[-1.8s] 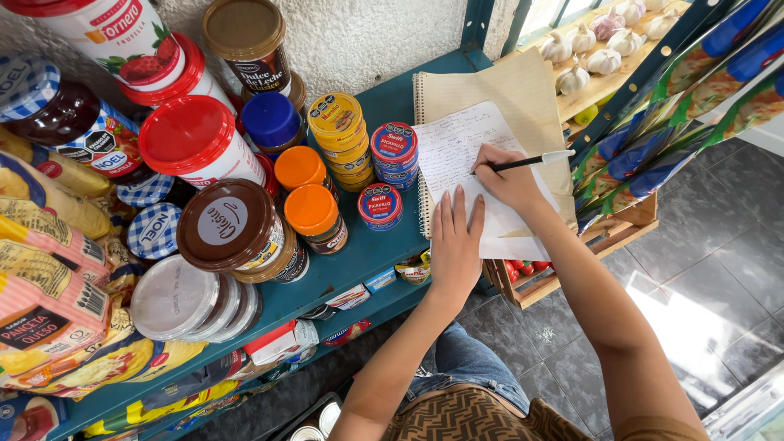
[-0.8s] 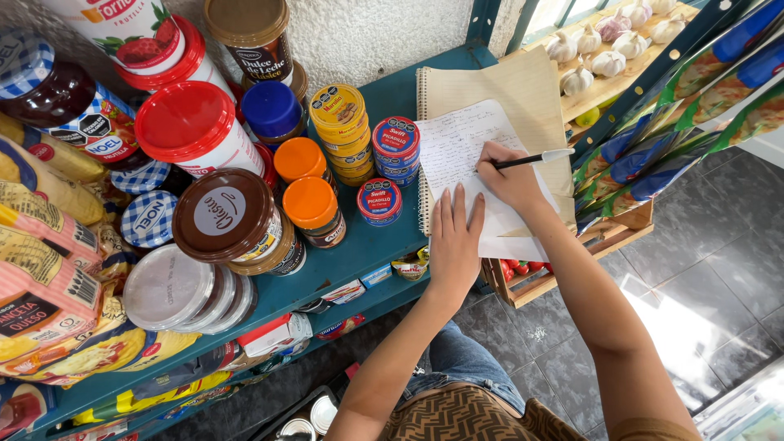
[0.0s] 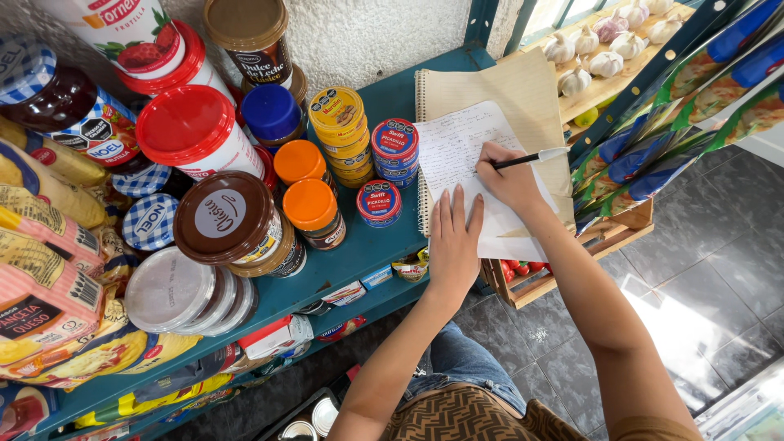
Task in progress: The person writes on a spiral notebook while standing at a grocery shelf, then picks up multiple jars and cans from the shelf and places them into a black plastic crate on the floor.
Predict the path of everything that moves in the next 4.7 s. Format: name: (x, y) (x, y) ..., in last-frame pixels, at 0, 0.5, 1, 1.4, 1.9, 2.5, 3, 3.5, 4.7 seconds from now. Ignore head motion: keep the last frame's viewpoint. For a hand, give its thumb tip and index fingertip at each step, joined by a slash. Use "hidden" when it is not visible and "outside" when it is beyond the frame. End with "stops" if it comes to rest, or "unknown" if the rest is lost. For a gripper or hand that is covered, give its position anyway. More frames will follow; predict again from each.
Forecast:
black pen with clear cap: (524, 159) (524, 159) (527, 157) (527, 159) (527, 158) (532, 154) (529, 152) (538, 141) (539, 148)

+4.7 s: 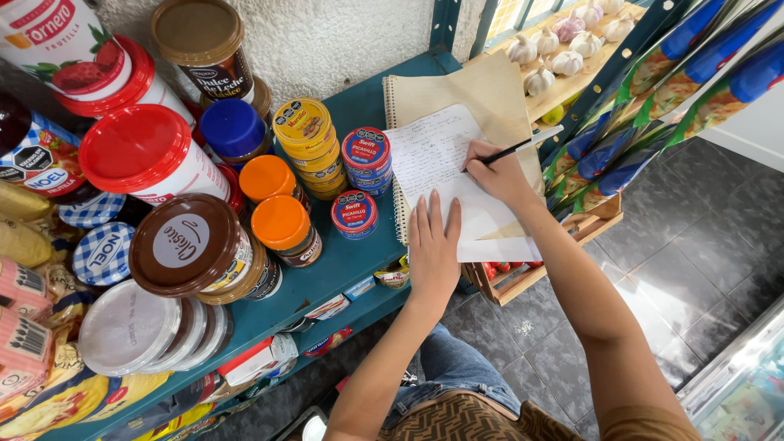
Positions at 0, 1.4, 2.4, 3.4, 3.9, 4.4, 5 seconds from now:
black pen with clear cap: (511, 149) (510, 148) (508, 149) (451, 133) (450, 148) stops
right hand: (470, 171)/(469, 177) (468, 172)/(470, 180) (470, 170)/(473, 178) (466, 169)/(481, 155) unknown

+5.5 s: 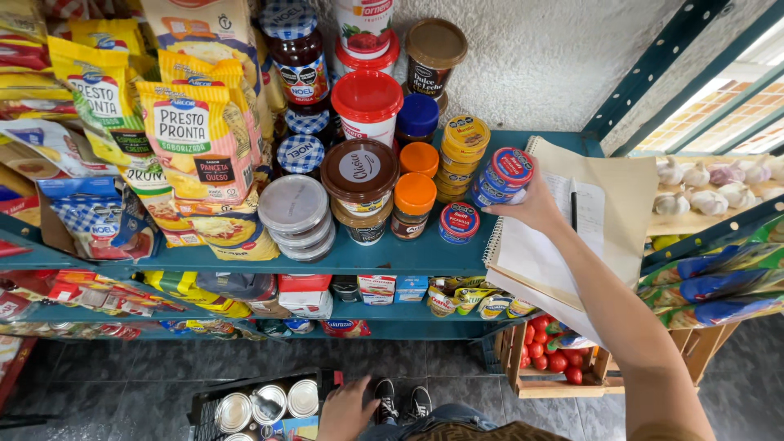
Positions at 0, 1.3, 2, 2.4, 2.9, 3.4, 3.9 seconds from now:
stack of blue cans with red tops: (503, 178) (454, 225) (385, 364) (323, 406) outside (298, 440) (302, 437)
left hand: (380, 407)/(371, 383) (470, 272)/(426, 233) (388, 401)/(344, 388) outside outside outside outside
right hand: (489, 214)/(515, 163) (461, 247)/(467, 207) (374, 387)/(362, 359) (316, 415)/(306, 409) outside/(279, 436) outside outside/(276, 438)

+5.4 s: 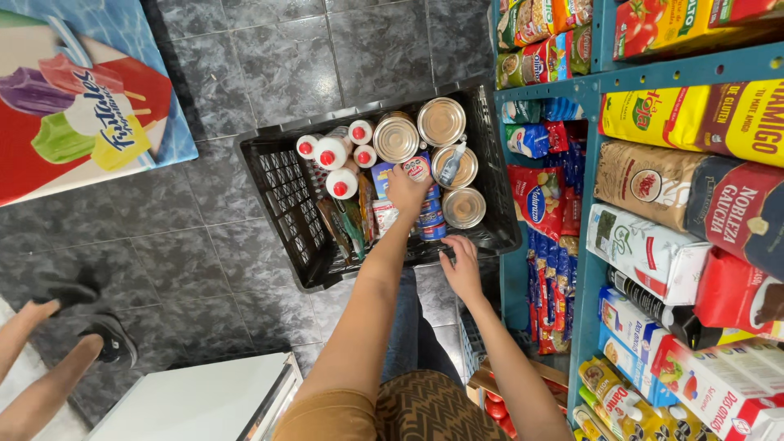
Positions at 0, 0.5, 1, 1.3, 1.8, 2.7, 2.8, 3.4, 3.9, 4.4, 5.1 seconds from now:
stack of yellow cans: hidden hidden hidden hidden hidden outside outside outside outside outside (426, 282)
left hand: (433, 182)/(403, 167) (437, 184)/(408, 171) (437, 176)/(417, 164) (441, 189)/(421, 164) (484, 280)/(477, 230) outside outside outside outside outside (457, 345)/(411, 274)
right hand: (438, 255)/(439, 239) (438, 256)/(440, 240) (438, 256)/(440, 239) (458, 261)/(461, 248) (537, 372)/(542, 355) outside outside outside outside outside (404, 321)/(449, 233)

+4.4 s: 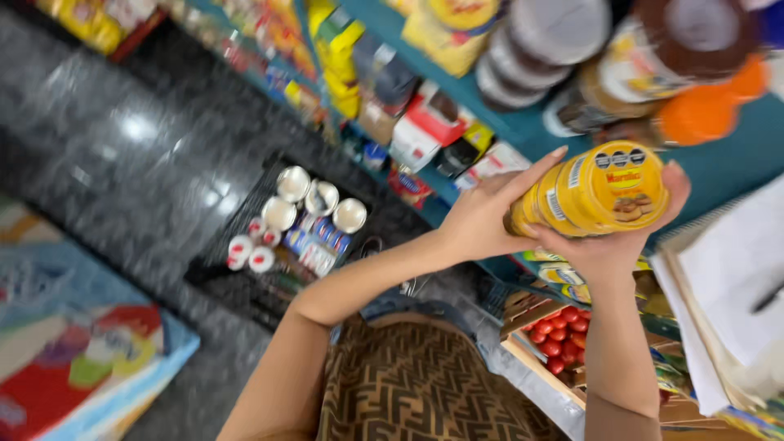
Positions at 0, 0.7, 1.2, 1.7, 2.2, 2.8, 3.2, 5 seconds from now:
stack of yellow cans: (590, 192) (276, 239) (283, 255) (282, 263) (284, 265) (278, 261) (280, 259) hidden
left hand: (557, 250)/(555, 163) (315, 253)/(282, 247) (310, 254)/(292, 257) (320, 266)/(298, 267) (298, 276)/(294, 279) (289, 274)/(281, 274) (294, 272)/(273, 262) (378, 286)/(388, 291)
right hand: (535, 234)/(671, 182) (278, 264)/(276, 209) (282, 275)/(283, 236) (289, 273)/(276, 244) (285, 275)/(267, 250) (291, 269)/(270, 247) (303, 269)/(287, 255) unknown

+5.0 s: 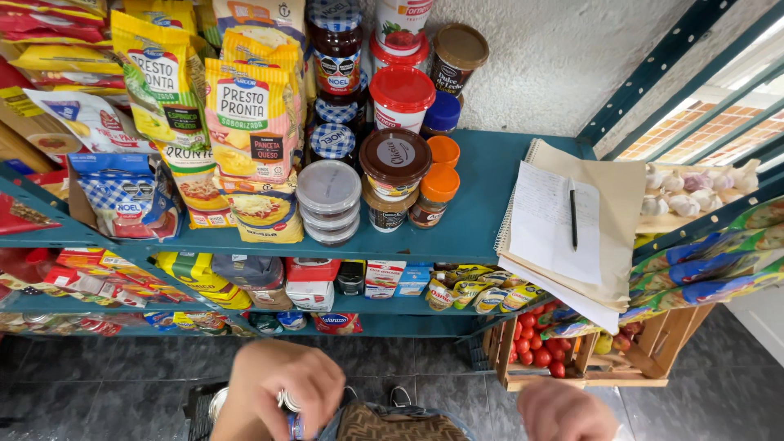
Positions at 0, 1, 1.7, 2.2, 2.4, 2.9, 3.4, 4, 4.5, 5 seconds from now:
white dulce de leche tub with dark brown lid: (394, 164) (383, 164) (371, 323) (319, 367) (311, 375) (282, 409) (278, 407) (256, 411) outside outside
left hand: outside (358, 383)/(349, 370) (373, 400)/(327, 332) (338, 389)/(273, 365) (330, 397)/(265, 380) (295, 437)/(229, 429) (292, 434)/(229, 427) (282, 421)/(221, 405) outside outside

